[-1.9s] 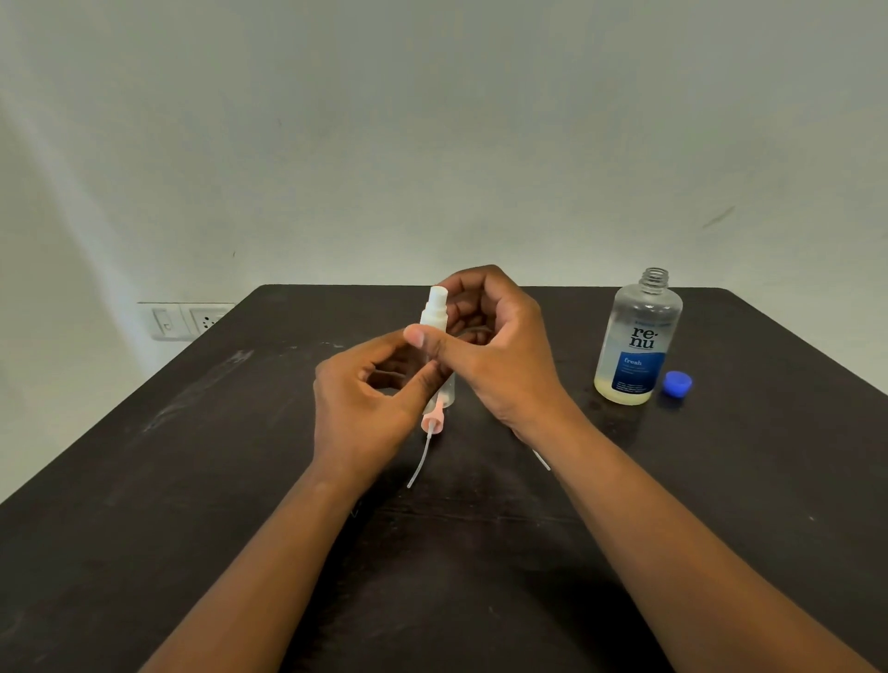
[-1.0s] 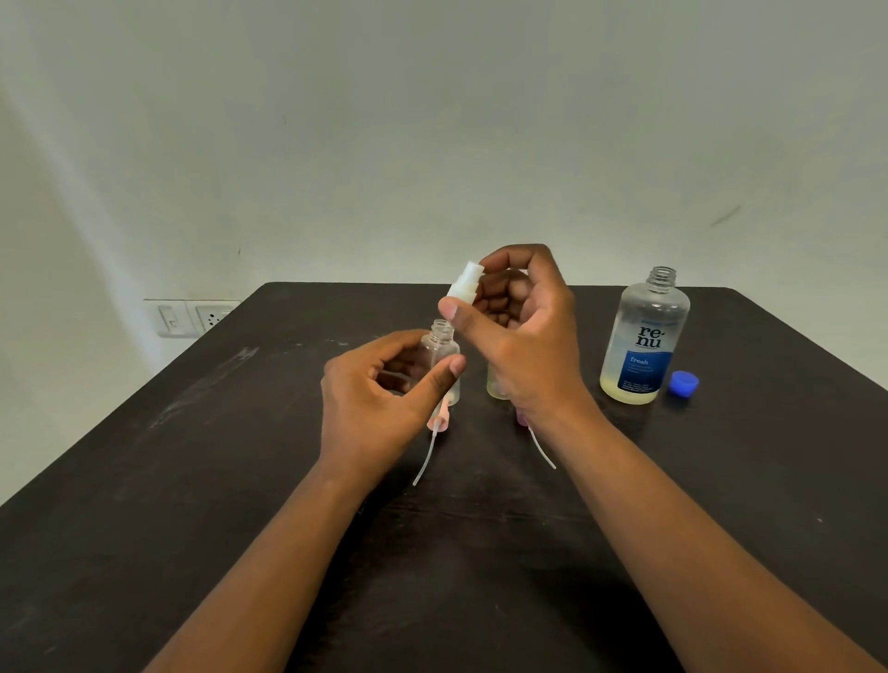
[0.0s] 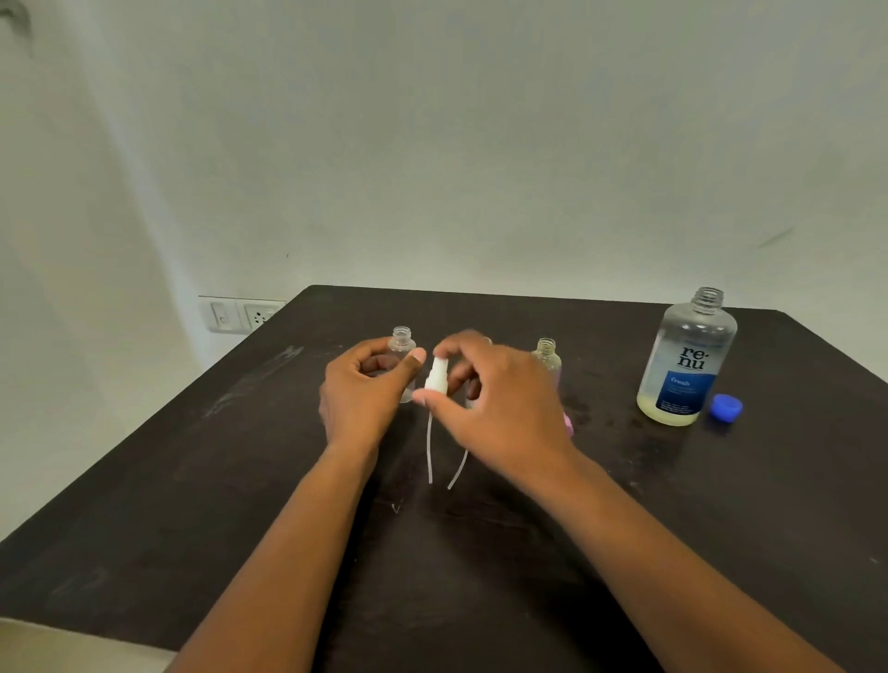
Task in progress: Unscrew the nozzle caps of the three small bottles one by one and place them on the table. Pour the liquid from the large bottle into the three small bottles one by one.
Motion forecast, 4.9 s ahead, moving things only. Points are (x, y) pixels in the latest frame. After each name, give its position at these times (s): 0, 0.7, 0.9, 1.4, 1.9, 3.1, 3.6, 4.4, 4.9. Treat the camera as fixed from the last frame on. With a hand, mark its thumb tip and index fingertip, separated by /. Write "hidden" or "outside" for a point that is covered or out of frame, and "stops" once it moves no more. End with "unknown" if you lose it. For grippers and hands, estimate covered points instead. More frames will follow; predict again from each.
white spray nozzle cap: (437, 377) (428, 421) (426, 422) (428, 420) (424, 425) stops
small clear bottle: (402, 365) (421, 371) (423, 373) (422, 372) (425, 371) stops
small yellowish bottle with purple label: (548, 365) (548, 365) (548, 365) (548, 365) (548, 365) (548, 365) (548, 365) (548, 365) (575, 350)
left hand: (421, 344)/(403, 338) (442, 363)/(421, 348) (443, 366)/(419, 353) (441, 363)/(420, 354) (443, 366)/(428, 358) (437, 355)/(418, 350) (435, 313)/(426, 298) (579, 361)/(545, 364) (582, 361)/(561, 357)
right hand: (412, 390)/(434, 355) (402, 414)/(425, 403) (400, 415)/(422, 404) (417, 409)/(432, 405) (418, 410)/(432, 403) (418, 399)/(429, 393) (502, 343)/(502, 331) (667, 333)/(722, 286) (661, 355)/(702, 332)

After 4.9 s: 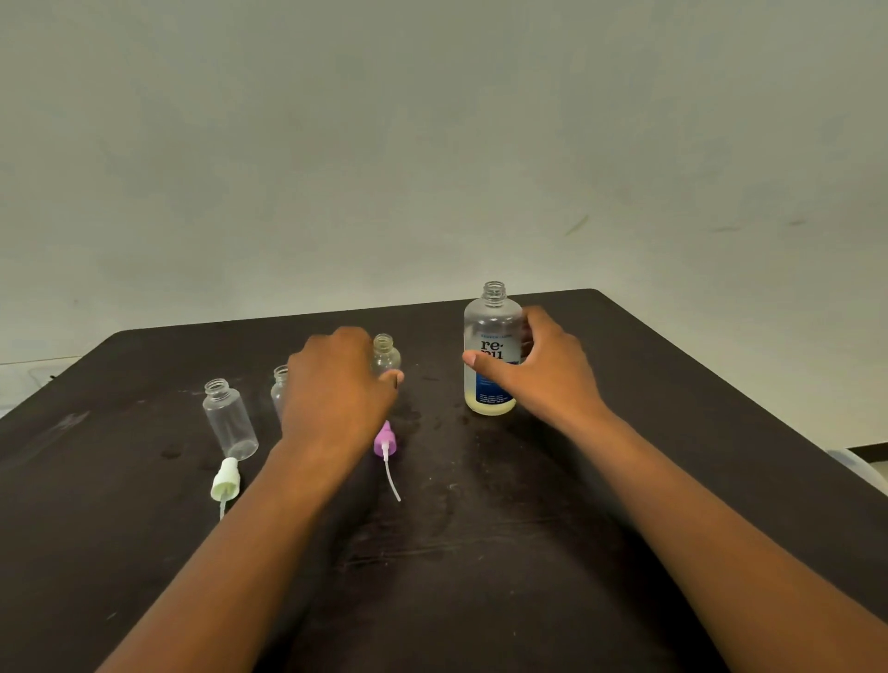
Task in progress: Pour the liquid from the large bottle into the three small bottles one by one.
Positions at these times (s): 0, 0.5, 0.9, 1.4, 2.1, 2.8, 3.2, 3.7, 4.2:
small yellowish bottle with purple label: (386, 362) (432, 354) (434, 374) (439, 381) (443, 386) (448, 391) stops
large Renu bottle with blue label: (493, 351) (494, 349) (489, 333) (487, 337) (492, 336) (498, 336) stops
left hand: (394, 371)/(373, 371) (444, 344)/(425, 321) (448, 373)/(428, 341) (451, 376)/(430, 347) (457, 381)/(436, 351) (461, 386)/(444, 364) stops
right hand: (465, 352)/(503, 323) (462, 347)/(503, 314) (457, 355)/(496, 301) (468, 368)/(494, 297) (481, 369)/(493, 296) (497, 369)/(490, 299) (504, 365)/(491, 298) (510, 365)/(491, 299) (513, 364)/(493, 297)

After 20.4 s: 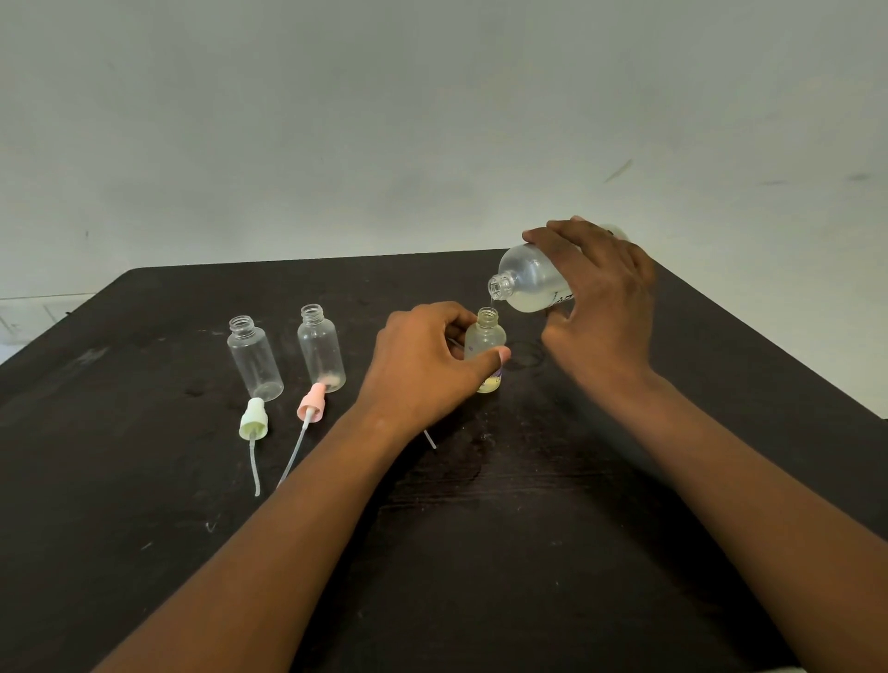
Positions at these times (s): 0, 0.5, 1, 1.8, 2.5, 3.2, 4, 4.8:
small clear bottle: (320, 348) (320, 348) (320, 348) (320, 348) (320, 348) (319, 345) (318, 342) (406, 303)
small yellowish bottle with purple label: (486, 350) (485, 350) (484, 349) (462, 338) (450, 332) stops
large Renu bottle with blue label: (547, 272) (545, 272) (544, 272) (542, 275) (514, 299) (528, 286) (500, 310) (524, 293)
left hand: (506, 345)/(482, 321) (506, 344)/(482, 322) (504, 344)/(482, 323) (483, 329)/(457, 313) (470, 322)/(442, 301) (393, 289)/(370, 259) (337, 328)/(308, 330) (424, 287)/(402, 265)
right hand: (565, 312)/(538, 234) (566, 313)/(538, 234) (563, 308)/(538, 231) (509, 278)/(544, 237) (483, 290)/(524, 259) (489, 278)/(541, 240) (468, 298)/(497, 260) (480, 287)/(535, 252)

